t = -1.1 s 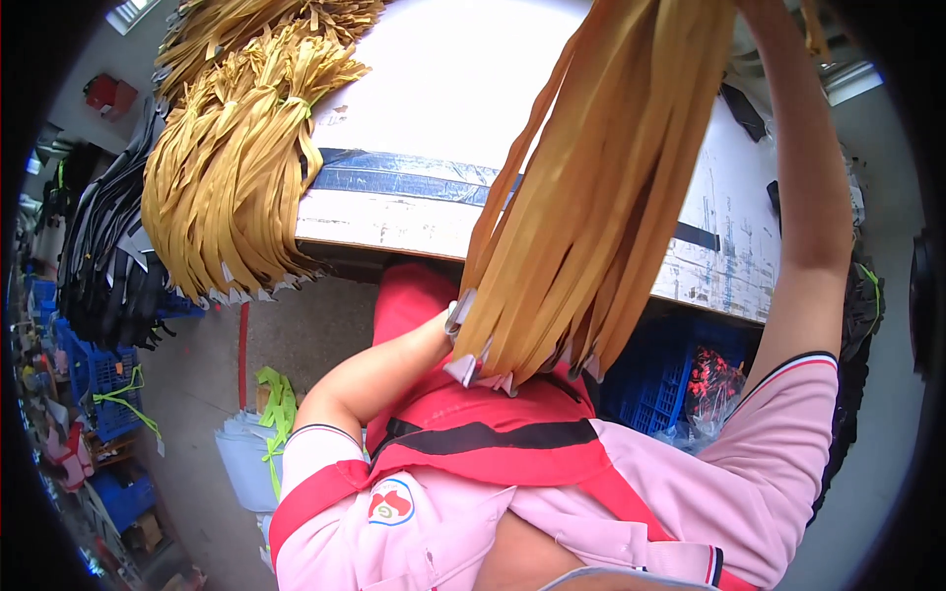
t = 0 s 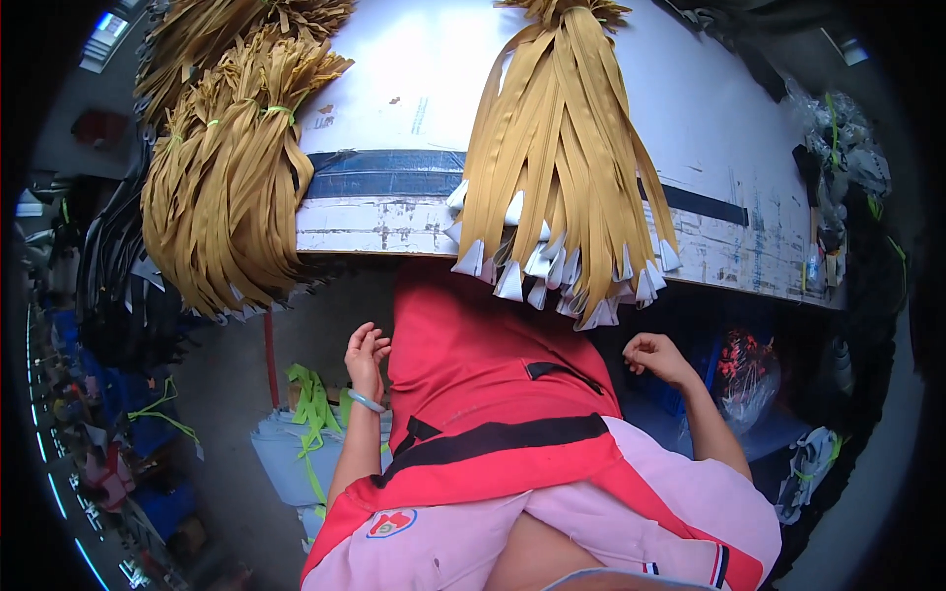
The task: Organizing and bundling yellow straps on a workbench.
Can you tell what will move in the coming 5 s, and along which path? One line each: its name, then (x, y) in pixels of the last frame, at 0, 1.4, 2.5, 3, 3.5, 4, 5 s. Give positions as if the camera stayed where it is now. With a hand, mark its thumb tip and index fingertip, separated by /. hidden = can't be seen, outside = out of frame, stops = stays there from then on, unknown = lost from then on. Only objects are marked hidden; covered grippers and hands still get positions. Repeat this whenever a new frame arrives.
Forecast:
right hand: (628, 355)/(627, 355) (607, 349)/(604, 332) (597, 321)/(597, 308) (641, 315)/(639, 306) (541, 259)/(531, 246) (482, 260)/(490, 245) (489, 205)/(497, 204)

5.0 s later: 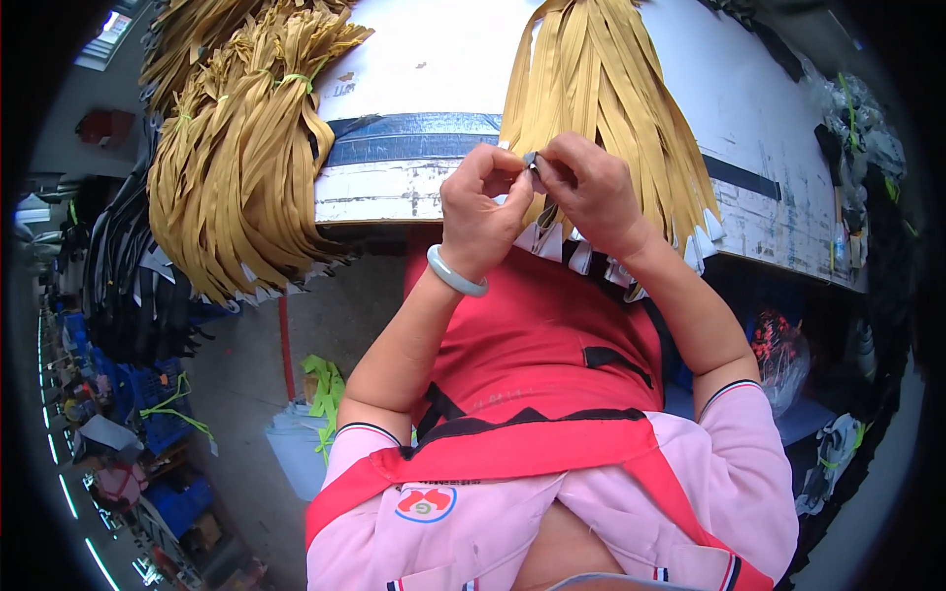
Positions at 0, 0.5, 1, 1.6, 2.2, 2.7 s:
single yellow strap with white tip: (544, 96) (545, 108) (539, 120) (378, 62) stops
single yellow strap with white tip: hidden hidden hidden hidden (547, 134) (535, 111)
left hand: (528, 174)/(525, 170) (524, 188)/(522, 185) (497, 197)/(494, 198) (394, 176)/(395, 168) (515, 241)/(507, 225) (543, 250)/(527, 225)
right hand: (540, 162)/(549, 161) (548, 171)/(544, 179) (565, 152)/(567, 181) (596, 178)/(601, 193) (528, 232)/(528, 223) (539, 227)/(543, 216)

